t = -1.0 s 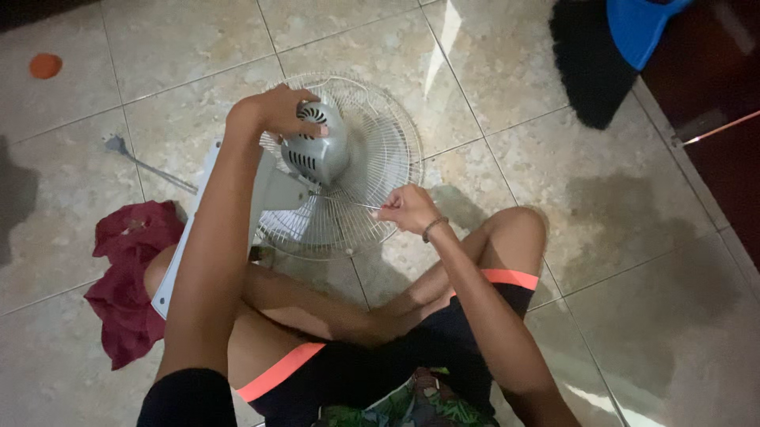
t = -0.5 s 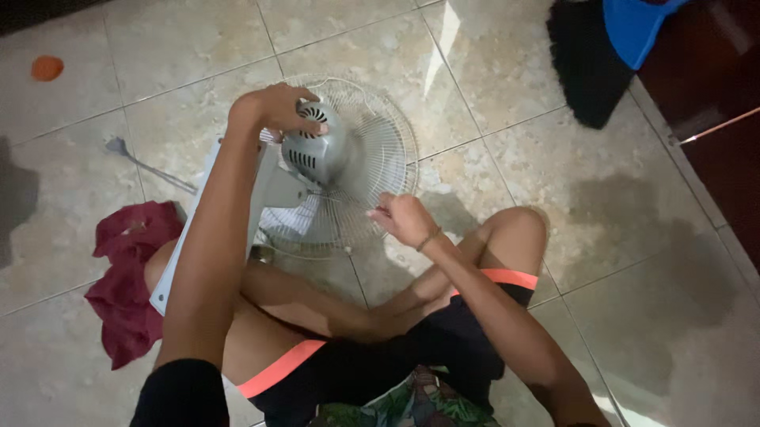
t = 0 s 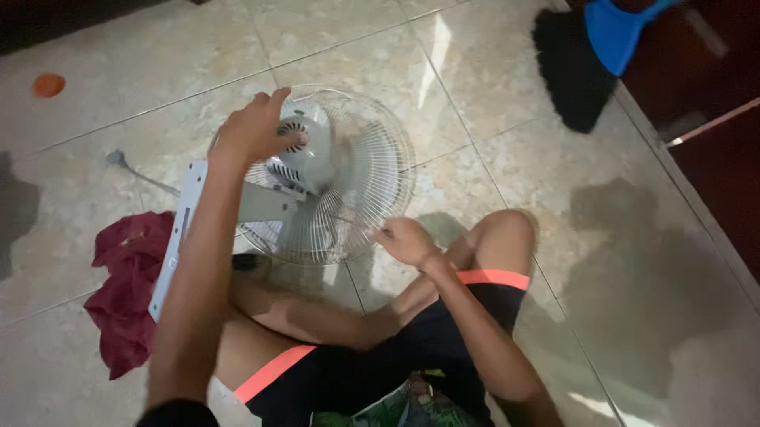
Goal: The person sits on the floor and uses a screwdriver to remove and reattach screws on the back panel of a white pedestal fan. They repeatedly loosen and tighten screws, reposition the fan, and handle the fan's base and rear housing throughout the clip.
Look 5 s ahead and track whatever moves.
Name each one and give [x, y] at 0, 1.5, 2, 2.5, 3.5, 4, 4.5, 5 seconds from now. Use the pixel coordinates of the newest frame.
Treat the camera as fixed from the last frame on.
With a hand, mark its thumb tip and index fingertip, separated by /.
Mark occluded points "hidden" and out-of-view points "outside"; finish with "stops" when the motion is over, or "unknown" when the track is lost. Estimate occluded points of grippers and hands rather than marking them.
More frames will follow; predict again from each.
red-handled screwdriver: [366, 227] [267, 122] [271, 121] [274, 122] [278, 122] [279, 122] [279, 123] [363, 163]
left hand: [298, 144]/[281, 96] [291, 212]/[283, 216] [295, 211]/[286, 218] [300, 219]/[296, 222] [298, 208]/[292, 211] [300, 213]/[296, 218] [293, 212]/[284, 217] [305, 208]/[297, 214]
right hand: [370, 232]/[386, 239] [294, 184]/[299, 118] [295, 183]/[304, 116] [295, 184]/[307, 121] [299, 176]/[311, 120] [300, 177]/[312, 117] [300, 179]/[313, 120] [349, 192]/[359, 188]

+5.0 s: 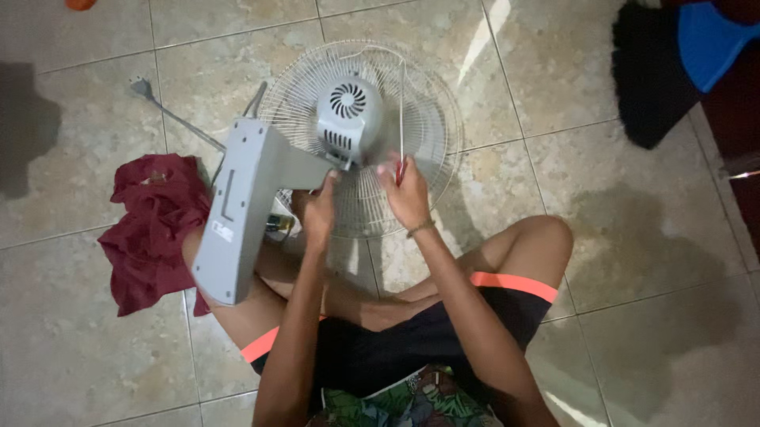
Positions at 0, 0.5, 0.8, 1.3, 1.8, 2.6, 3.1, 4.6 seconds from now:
white electric fan: [331, 157] [345, 155] [345, 155] [349, 166] [347, 167] [346, 166] [344, 165] [334, 167]
red-handled screwdriver: [401, 138] [391, 230] [413, 224] [415, 216] [410, 215] [410, 218] [408, 220] [408, 204]
left hand: [331, 177]/[320, 180] [346, 218]/[341, 204] [370, 104]/[361, 66] [376, 124]/[376, 98] [379, 117]/[378, 102] [358, 82]/[376, 102] [358, 84]/[375, 103] [376, 120]/[381, 106]
right hand: [382, 168]/[392, 164] [395, 251]/[401, 249] [425, 241]/[427, 229] [430, 223]/[426, 220] [426, 222]/[421, 218] [427, 225]/[420, 221] [421, 231]/[419, 223] [415, 210]/[427, 212]

